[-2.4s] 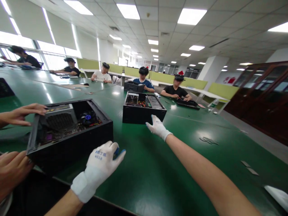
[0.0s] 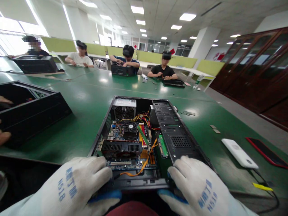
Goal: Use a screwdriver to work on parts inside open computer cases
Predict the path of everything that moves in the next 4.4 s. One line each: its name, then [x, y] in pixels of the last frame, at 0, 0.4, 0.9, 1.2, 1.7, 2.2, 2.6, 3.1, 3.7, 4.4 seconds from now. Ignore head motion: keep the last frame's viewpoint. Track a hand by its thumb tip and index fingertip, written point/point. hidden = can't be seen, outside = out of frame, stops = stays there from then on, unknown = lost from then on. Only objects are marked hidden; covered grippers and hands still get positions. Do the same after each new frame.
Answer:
black CPU cooler fan: [130, 128] [130, 128] [130, 128] [131, 127] [140, 115] stops
left hand: [113, 192]/[107, 185] [125, 133]/[126, 127] [130, 109]/[128, 106] [132, 111]/[130, 108] [132, 111]/[129, 108] [132, 113]/[129, 111] [132, 114]/[129, 112] [131, 114]/[127, 113] [131, 114]/[128, 113] [132, 116]/[129, 115]
right hand: [162, 191]/[173, 182] [145, 140]/[154, 132] [132, 136]/[133, 124] [135, 135]/[133, 122] [144, 121]/[144, 111] [142, 121]/[145, 113] [142, 120]/[145, 114] [143, 119]/[144, 113] [144, 119]/[138, 113] [142, 116]/[140, 110]

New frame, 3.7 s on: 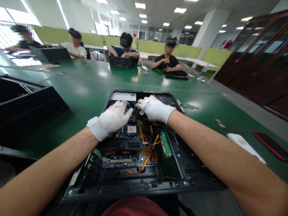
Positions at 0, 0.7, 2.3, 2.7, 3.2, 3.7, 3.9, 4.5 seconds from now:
black CPU cooler fan: [141, 111] [141, 108] [140, 111] [142, 112] [147, 109] stops
left hand: [131, 109]/[127, 108] [131, 111]/[128, 110] [132, 116]/[129, 106] [133, 123]/[132, 115] [132, 130]/[133, 125] stops
right hand: [144, 114]/[138, 108] [143, 110]/[141, 104] [136, 111]/[139, 116] [138, 107]/[142, 112] [140, 103]/[141, 106] [142, 102]/[142, 105] stops

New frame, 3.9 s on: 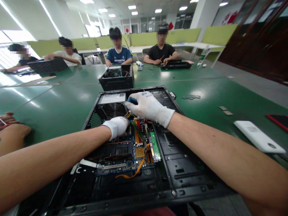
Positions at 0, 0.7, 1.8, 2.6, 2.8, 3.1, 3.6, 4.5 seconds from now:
black CPU cooler fan: [133, 108] [133, 108] [134, 109] [131, 110] [132, 110] [133, 109] [134, 109] [126, 109]
right hand: [125, 103]/[128, 105] [126, 103]/[129, 105] [127, 102]/[130, 106] [131, 102]/[136, 105] [132, 99]/[137, 105] [132, 99]/[137, 105] [132, 99]/[137, 105] [186, 121]/[175, 116]

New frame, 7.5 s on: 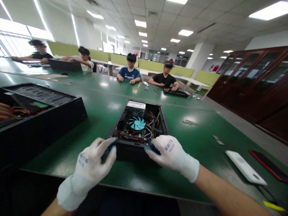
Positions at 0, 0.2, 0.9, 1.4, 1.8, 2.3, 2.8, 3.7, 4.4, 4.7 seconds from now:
slim black computer case with green motherboard: [139, 132] [144, 141] [147, 153] stops
CPU cooler with turquoise fan: [137, 124] [137, 124] [137, 124] [139, 141] [140, 141] [156, 133] [159, 125] stops
left hand: [114, 148]/[115, 141] [121, 160]/[119, 159] [120, 190]/[122, 187] [119, 188]/[119, 188] [119, 188]/[119, 188] [119, 188]/[119, 189] [118, 187]/[118, 190] [120, 187]/[120, 188] [120, 188]/[120, 188] [121, 188]/[122, 184]
right hand: [146, 149]/[155, 149] [156, 170]/[165, 168] [165, 195]/[173, 192] [141, 156]/[141, 150] [142, 155]/[142, 153] [156, 139]/[159, 138] [158, 124]/[161, 123] [159, 130]/[163, 126] [158, 131]/[165, 126] [159, 133]/[166, 126]

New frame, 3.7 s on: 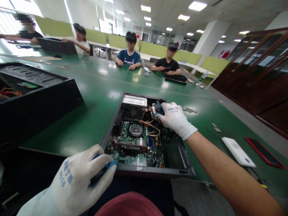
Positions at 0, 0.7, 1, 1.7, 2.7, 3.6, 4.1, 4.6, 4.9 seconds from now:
left hand: [111, 164]/[113, 165] [111, 165]/[113, 165] [112, 164]/[114, 161] [147, 140]/[153, 113] [137, 134]/[135, 129] [134, 132]/[134, 128] stops
right hand: [156, 114]/[161, 111] [155, 115]/[163, 111] [156, 118]/[164, 110] [147, 132]/[149, 136] unknown

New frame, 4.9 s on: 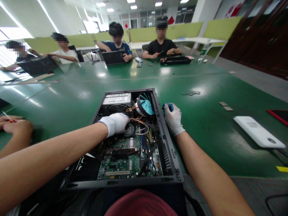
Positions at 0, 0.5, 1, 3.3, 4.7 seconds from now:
slim black computer case with green motherboard: [127, 140] [127, 140] [127, 140] [12, 127] outside
left hand: [124, 131]/[125, 126] [128, 134]/[129, 125] [129, 135]/[128, 127] [50, 125]/[54, 121] [111, 137]/[111, 134]
right hand: [166, 104]/[164, 108] [166, 104]/[164, 108] [165, 104]/[163, 109] [93, 125]/[102, 117] [155, 123]/[154, 126]

